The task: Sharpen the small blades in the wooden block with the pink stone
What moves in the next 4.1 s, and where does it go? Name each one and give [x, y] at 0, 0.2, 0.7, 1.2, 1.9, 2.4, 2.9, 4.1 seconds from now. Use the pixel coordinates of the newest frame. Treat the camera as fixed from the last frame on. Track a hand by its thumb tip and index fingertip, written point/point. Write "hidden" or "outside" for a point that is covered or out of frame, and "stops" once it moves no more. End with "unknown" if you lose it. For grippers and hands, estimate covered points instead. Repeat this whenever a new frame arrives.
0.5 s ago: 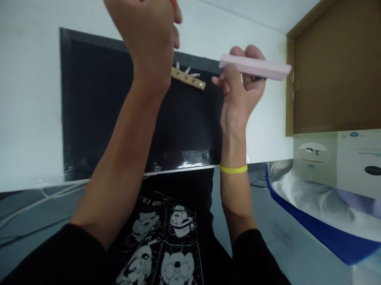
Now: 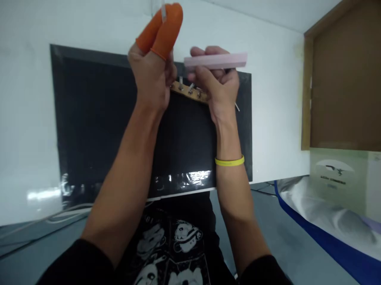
pink stick-shaped tool: [215, 61] [234, 64] [248, 68] [275, 62] [230, 108] [244, 96] [249, 86] [244, 101]
small clear blade on metal stand: [164, 12] [160, 7] [108, 1] outside [144, 53] [171, 61] [156, 48] [171, 59]
left hand: [173, 15]/[178, 27] [165, 14]/[169, 24] [102, 19]/[100, 2] [61, 22]/[55, 18] [111, 55]/[142, 6] [154, 74]/[191, 49] [146, 58]/[167, 39] [145, 69]/[193, 28]
right hand: [198, 67]/[210, 51] [214, 69]/[223, 55] [238, 69]/[242, 60] [276, 71]/[289, 52] [224, 124]/[214, 107] [243, 98]/[232, 81] [252, 92]/[242, 66] [226, 95]/[217, 79]

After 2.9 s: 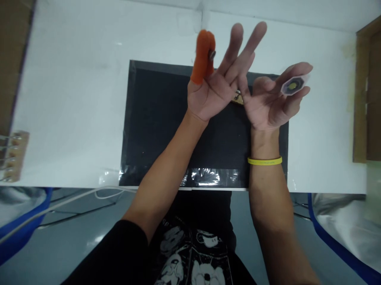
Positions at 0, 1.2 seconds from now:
pink stick-shaped tool: [295, 84] [287, 98]
small clear blade on metal stand: [212, 54] [223, 62]
left hand: [198, 63]/[228, 44] [196, 72]/[252, 33]
right hand: [300, 88]/[287, 65] [270, 92]/[257, 80]

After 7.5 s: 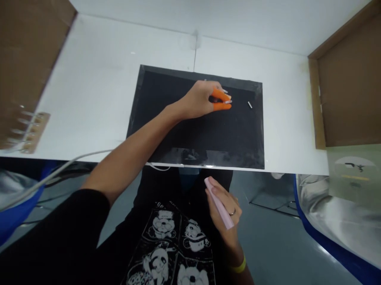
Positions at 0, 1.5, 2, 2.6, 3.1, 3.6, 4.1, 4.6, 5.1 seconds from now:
pink stick-shaped tool: [219, 203] [212, 202] [213, 204] [207, 199] [211, 197] [210, 195] stops
small clear blade on metal stand: [227, 101] [235, 96] [234, 95] [234, 95] [234, 95] [234, 95] [234, 95] [235, 100] [234, 100]
left hand: [230, 110]/[229, 104] [230, 105]/[223, 93] [215, 97]/[215, 71] [222, 100]/[221, 90] [224, 97]/[225, 96] unknown
right hand: [209, 195]/[212, 190] [202, 199]/[205, 191] [204, 200]/[206, 194] [199, 195]/[200, 189] [202, 194]/[204, 187] [202, 193]/[203, 186] stops

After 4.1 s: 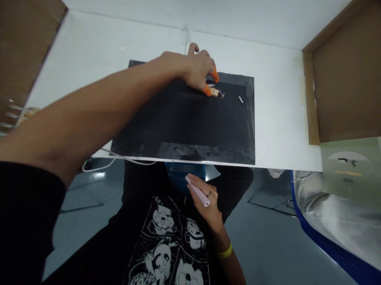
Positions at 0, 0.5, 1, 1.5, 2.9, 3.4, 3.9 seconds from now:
small clear blade on metal stand: [221, 93] [222, 94] [221, 94] [220, 94] [219, 86] stops
left hand: [210, 96]/[216, 84] [218, 96]/[219, 90] [215, 92]/[215, 96] [222, 95]/[220, 105] [217, 93]/[221, 92] [217, 93]/[220, 91] [221, 92]/[226, 87]

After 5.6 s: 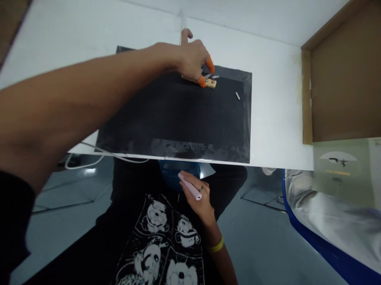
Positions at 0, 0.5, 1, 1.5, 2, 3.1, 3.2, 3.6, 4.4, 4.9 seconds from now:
pink stick-shaped tool: [190, 186] [190, 185] [190, 186] [189, 186] [190, 186] [189, 185] [189, 185] [188, 185] [252, 111] [214, 85]
small clear blade on metal stand: [208, 76] [207, 77] [207, 78] [208, 78] [207, 77] hidden hidden [205, 112] [208, 113] [202, 100]
right hand: [183, 185]/[181, 177] [183, 185]/[181, 177] [182, 185]/[181, 177] [182, 186]/[180, 177] [183, 186]/[181, 177] [182, 184]/[180, 175] [182, 184]/[180, 175] [180, 185]/[179, 176] [231, 108]/[242, 104] [201, 86]/[211, 81]

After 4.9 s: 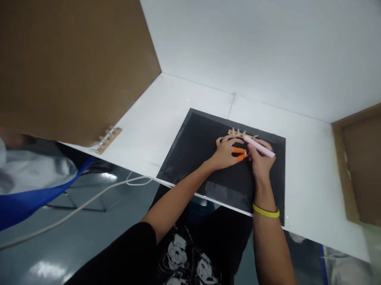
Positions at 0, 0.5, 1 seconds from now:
pink stick-shaped tool: [259, 146] [270, 146] [268, 147]
right hand: [249, 145]/[255, 142] [264, 146]/[266, 141] [261, 149]/[265, 141]

